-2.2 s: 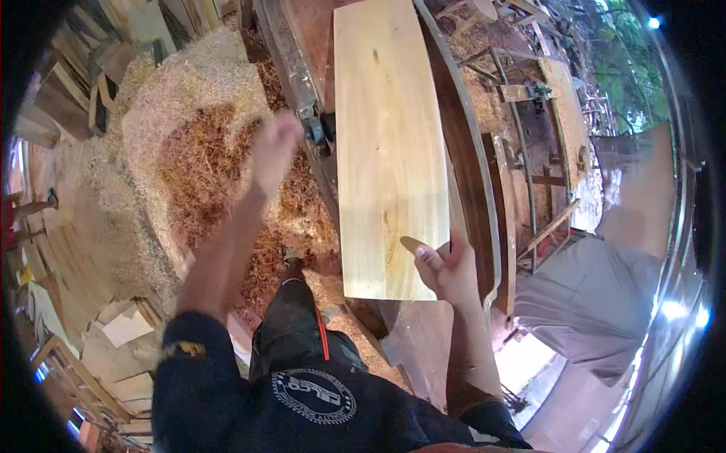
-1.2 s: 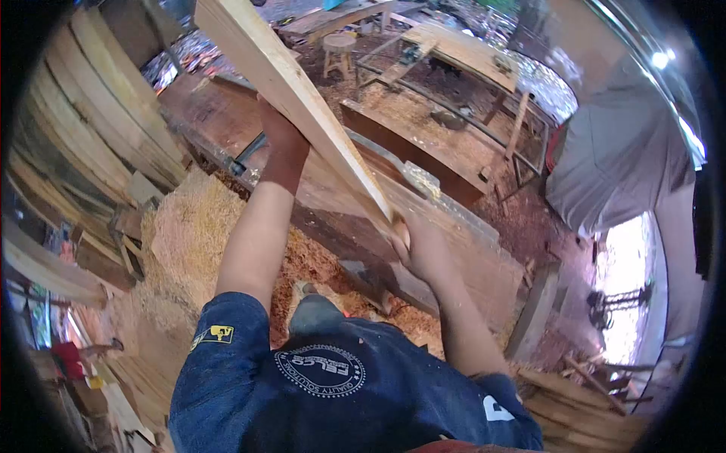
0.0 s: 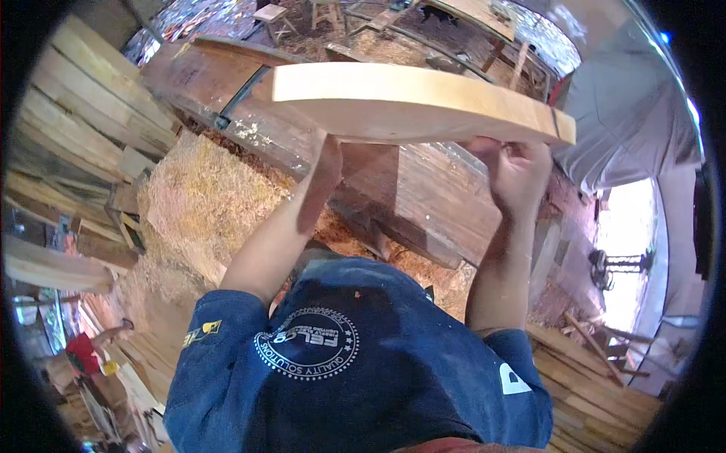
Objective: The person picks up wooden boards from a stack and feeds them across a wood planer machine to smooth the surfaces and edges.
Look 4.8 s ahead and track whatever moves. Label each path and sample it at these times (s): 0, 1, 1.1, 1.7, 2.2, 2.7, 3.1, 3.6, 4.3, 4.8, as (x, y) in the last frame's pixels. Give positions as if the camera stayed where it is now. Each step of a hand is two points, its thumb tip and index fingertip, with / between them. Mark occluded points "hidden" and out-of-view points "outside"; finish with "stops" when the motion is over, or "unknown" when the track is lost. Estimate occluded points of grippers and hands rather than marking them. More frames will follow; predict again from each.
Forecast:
pale wooden board with small knots: (420, 108) (456, 186) (462, 194) (430, 207) (404, 197) (379, 189) (365, 147) (345, 123) (316, 105) (314, 104)
left hand: (330, 114)/(340, 111) (336, 160)/(360, 172) (347, 154)/(367, 164) (357, 170)/(379, 171) (331, 174)/(354, 177) (338, 182)/(328, 194) (353, 139)/(337, 125) (335, 97)/(317, 90) (310, 85)/(293, 79) unknown
right hand: (474, 135)/(486, 117) (559, 182)/(549, 151) (569, 202)/(559, 170) (520, 299)/(533, 279) (508, 262)/(513, 256) (471, 239)/(471, 236) (446, 202)/(454, 196) (422, 171)/(428, 172) (368, 131)/(370, 121) (361, 129)/(364, 119)

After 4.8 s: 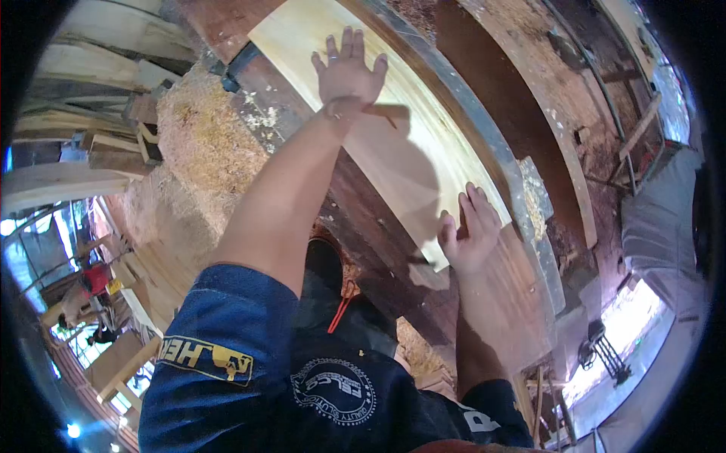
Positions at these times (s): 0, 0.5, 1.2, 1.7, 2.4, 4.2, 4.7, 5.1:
pale wooden board with small knots: (386, 116) (361, 96) (332, 66) (326, 50) (305, 30) hidden hidden hidden
right hand: (450, 215)/(464, 197) (427, 190)/(440, 171) (396, 146)/(411, 131) (368, 114)/(383, 94) (327, 68)/(341, 49) unknown

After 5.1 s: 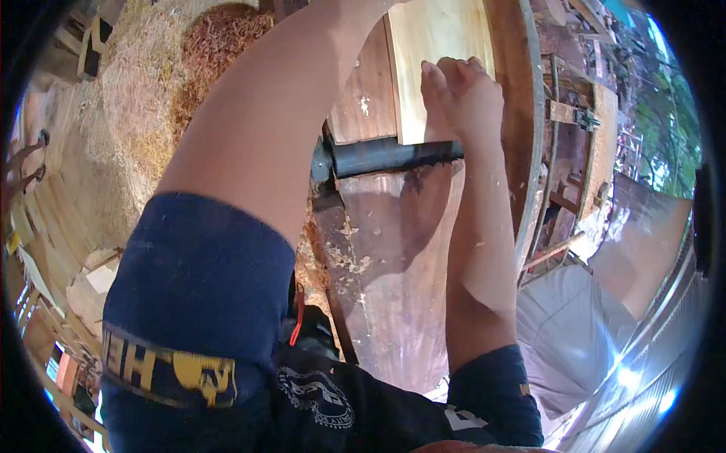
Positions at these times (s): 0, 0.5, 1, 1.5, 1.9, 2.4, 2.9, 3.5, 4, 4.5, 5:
pale wooden board with small knots: hidden outside outside (447, 174) (374, 324) (405, 410) (407, 444) outside (411, 438) (397, 386) (403, 348)

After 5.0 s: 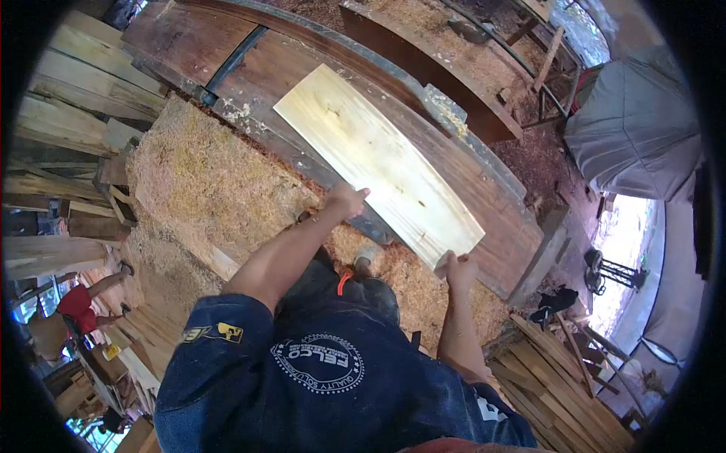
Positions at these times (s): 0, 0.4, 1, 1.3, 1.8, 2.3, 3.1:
pale wooden board with small knots: (380, 164) (373, 123) (338, 97) (330, 93) (317, 87) (320, 83) (293, 67)
left hand: (366, 188)/(360, 205) (352, 135)/(336, 129) (333, 91)/(318, 77) (325, 85)/(310, 72) (318, 81)/(305, 69) (310, 76)/(299, 65) (273, 58)/(265, 48)
right hand: (451, 252)/(461, 257) (450, 203)/(470, 188) (413, 163)/(436, 145) (402, 149)/(409, 137) (382, 135)/(386, 125) (373, 128)/(377, 118) (316, 116)/(324, 91)

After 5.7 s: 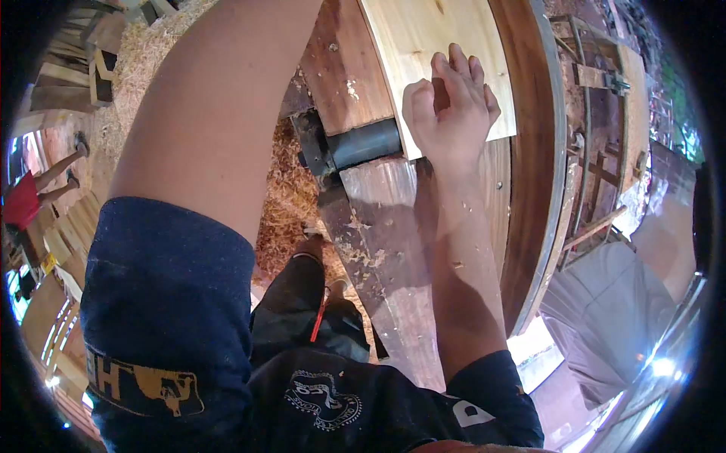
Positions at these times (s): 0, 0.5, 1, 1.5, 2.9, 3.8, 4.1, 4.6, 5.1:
pale wooden board with small knots: hidden hidden outside outside outside outside outside (384, 448) (360, 449)

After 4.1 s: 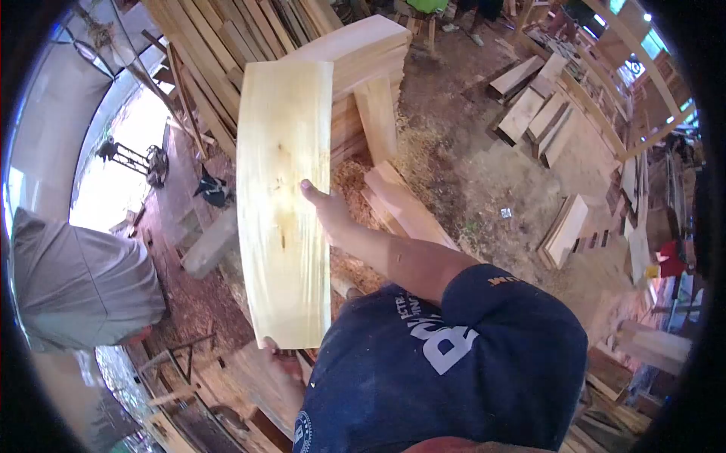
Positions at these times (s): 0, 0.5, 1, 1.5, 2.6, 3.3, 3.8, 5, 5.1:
pale wooden board with small knots: (285, 204) (272, 170) (299, 75) (327, 46) (324, 43) (329, 45) (348, 50) stops
tan wooden board: (378, 119) (378, 119) (378, 119) (378, 119) (378, 119) (378, 119) (384, 121) (424, 117) (433, 103)
left hand: (263, 338)/(273, 328) (219, 255)/(221, 255) (218, 142)/(221, 144) (269, 78)/(257, 68) (263, 72)/(275, 62) (264, 75)/(279, 65) (339, 57)/(347, 46) (338, 50)/(346, 41) (336, 50)/(344, 41)
right hand: (301, 182)/(302, 189) (293, 139)/(302, 148) (304, 77)/(321, 81) (324, 64)/(349, 60) (275, 93)/(288, 92) (275, 87)/(286, 92) (362, 78)/(371, 92) (409, 65)/(409, 71) (393, 51)/(396, 57)

